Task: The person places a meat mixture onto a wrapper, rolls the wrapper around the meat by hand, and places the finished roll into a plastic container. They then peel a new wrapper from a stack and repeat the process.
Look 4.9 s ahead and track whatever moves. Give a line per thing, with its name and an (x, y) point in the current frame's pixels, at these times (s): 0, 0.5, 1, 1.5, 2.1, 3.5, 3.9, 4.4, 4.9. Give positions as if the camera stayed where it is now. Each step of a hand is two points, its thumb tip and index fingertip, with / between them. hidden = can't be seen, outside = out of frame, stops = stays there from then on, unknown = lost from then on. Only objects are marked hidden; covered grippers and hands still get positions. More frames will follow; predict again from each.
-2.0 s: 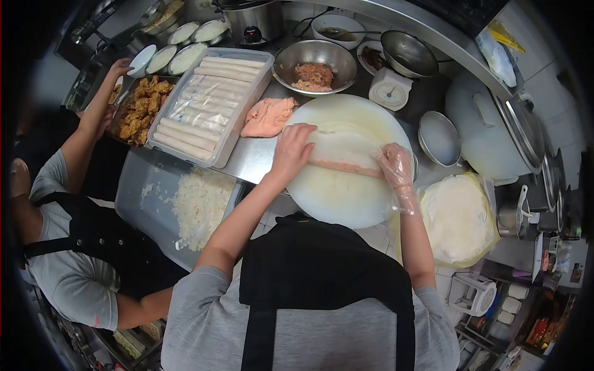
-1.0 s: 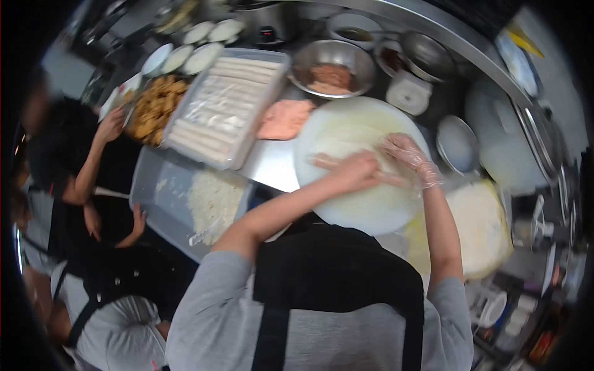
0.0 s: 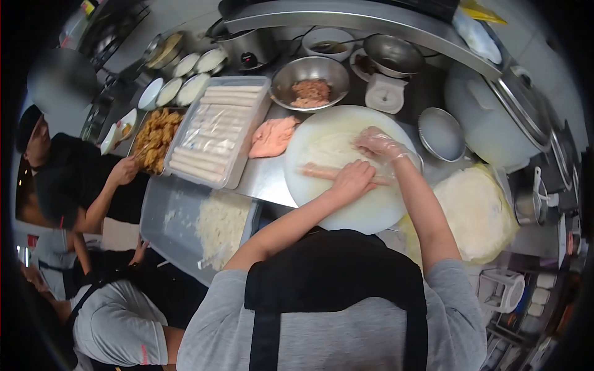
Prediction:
left hand: (374, 187)/(370, 175) (346, 183)/(341, 171) (316, 184)/(314, 170) (325, 186)/(324, 172) (340, 186)/(339, 175) (389, 195)/(387, 181) (366, 191)/(363, 176) (336, 186)/(330, 175) (317, 186)/(317, 173)
right hand: (355, 142)/(362, 148) (336, 138)/(346, 143) (329, 141)/(341, 143) (328, 142)/(340, 144) (328, 143)/(342, 145) (335, 140)/(350, 143) (336, 140)/(339, 142) (354, 186)/(359, 177) (376, 188)/(378, 175)

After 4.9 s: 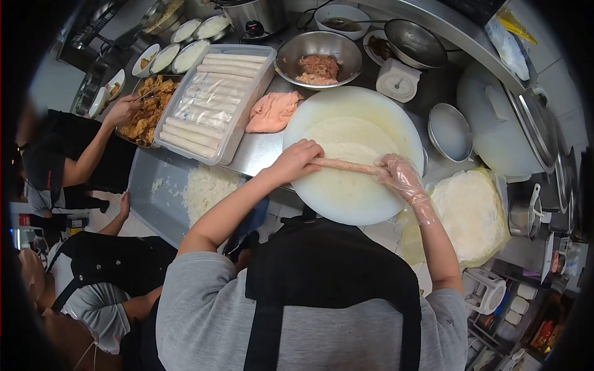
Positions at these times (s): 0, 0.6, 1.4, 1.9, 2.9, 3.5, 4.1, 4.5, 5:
meat-filled spring roll: (349, 166) (350, 159) (347, 151) (348, 143) (345, 155) (344, 153) (347, 158) stops
left hand: (317, 170)/(319, 156) (324, 159)/(332, 143) (342, 162)/(346, 134) (342, 152)/(354, 138) (335, 167)/(354, 152) (337, 162)/(353, 148) (354, 187)/(362, 158) (351, 189)/(356, 156) (348, 191)/(350, 157)
right hand: (378, 179)/(382, 166) (388, 165)/(391, 161) (382, 163)/(380, 154) (377, 156)/(376, 147) (377, 168)/(373, 159) (378, 166)/(375, 155) (434, 128)/(437, 125) (445, 132)/(456, 132) (383, 161)/(389, 148)

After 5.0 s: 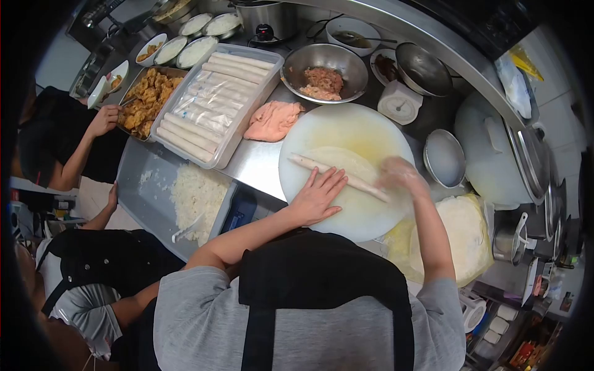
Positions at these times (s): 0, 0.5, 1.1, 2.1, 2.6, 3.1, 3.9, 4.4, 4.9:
left hand: (339, 210)/(345, 178) (340, 208)/(345, 177) (334, 206)/(335, 175) (334, 205)/(334, 174) (333, 206)/(334, 175) (331, 205)/(331, 176) (331, 205)/(332, 175) (329, 198)/(333, 175) (330, 173)/(341, 165)
right hand: (375, 182)/(382, 170) (389, 174)/(400, 167) (390, 150)/(403, 147) (426, 157)/(437, 155) (407, 147)/(419, 150) (331, 150)/(342, 142) (343, 153)/(355, 145) (384, 165)/(395, 166) (359, 174)/(357, 166)

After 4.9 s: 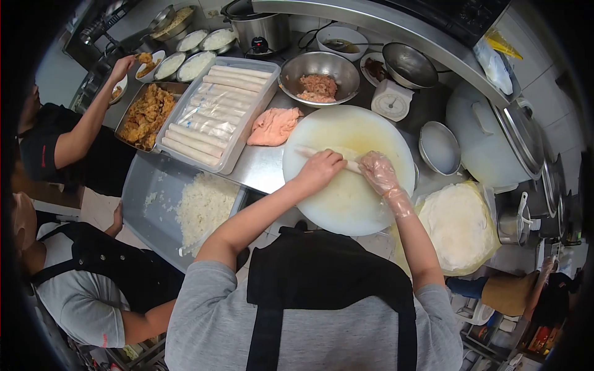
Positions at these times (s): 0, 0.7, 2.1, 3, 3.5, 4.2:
meat-filled spring roll: (345, 164) (344, 148) (359, 141) (379, 151) (373, 154) (382, 139)
left hand: (334, 169)/(344, 160) (340, 154)/(348, 146) (392, 155)/(387, 144) (411, 148)/(414, 147) (406, 153)/(412, 139) (406, 150)/(399, 149)
right hand: (361, 168)/(359, 161) (357, 152)/(356, 147) (409, 184)/(411, 175) (409, 145)/(406, 129) (408, 146)/(409, 125) (400, 166)/(402, 139)

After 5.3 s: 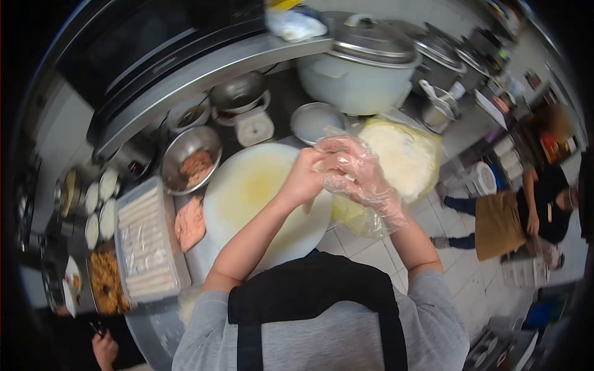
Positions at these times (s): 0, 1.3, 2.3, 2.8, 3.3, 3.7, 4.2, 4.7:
meat-filled spring roll: (316, 181) (313, 200) (286, 180) (278, 173) (239, 181) (241, 194) (222, 205) (212, 254)
left hand: (343, 175)/(348, 166) (292, 220)/(316, 218) (300, 167)/(302, 161) (274, 158)/(255, 126) (248, 181)/(238, 193) (250, 195)/(247, 186) (229, 199)/(228, 199) (216, 250)/(213, 243)
right hand: (323, 187)/(323, 166) (342, 175)/(328, 167) (281, 184)/(277, 161) (272, 194)/(269, 189) (251, 200)/(235, 182) (228, 209)/(217, 196) (212, 227)/(207, 211) (219, 276)/(200, 264)

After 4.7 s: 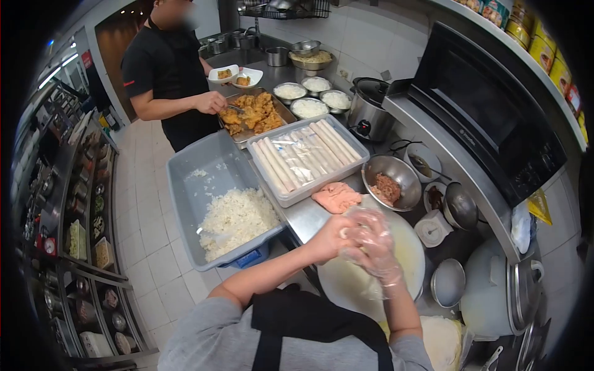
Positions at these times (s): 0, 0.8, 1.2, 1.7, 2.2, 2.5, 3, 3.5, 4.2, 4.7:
meat-filled spring roll: (343, 236) (294, 241) (262, 200) (246, 192) (279, 202) (304, 162) (292, 161) stops
left hand: (360, 243)/(363, 239) (314, 237)/(315, 232) (283, 209)/(287, 187) (255, 178)/(265, 173) (245, 162)/(275, 189) (282, 164)/(289, 156) (267, 147)/(271, 139) (209, 208)/(209, 197) (75, 122)/(69, 104) unknown
right hand: (342, 253)/(349, 233) (292, 243)/(296, 227) (258, 211)/(264, 195) (256, 187)/(257, 170) (313, 201)/(316, 193) (318, 170)/(320, 164) (322, 162)/(325, 156) (337, 140)/(340, 138) (337, 139)/(338, 136) unknown

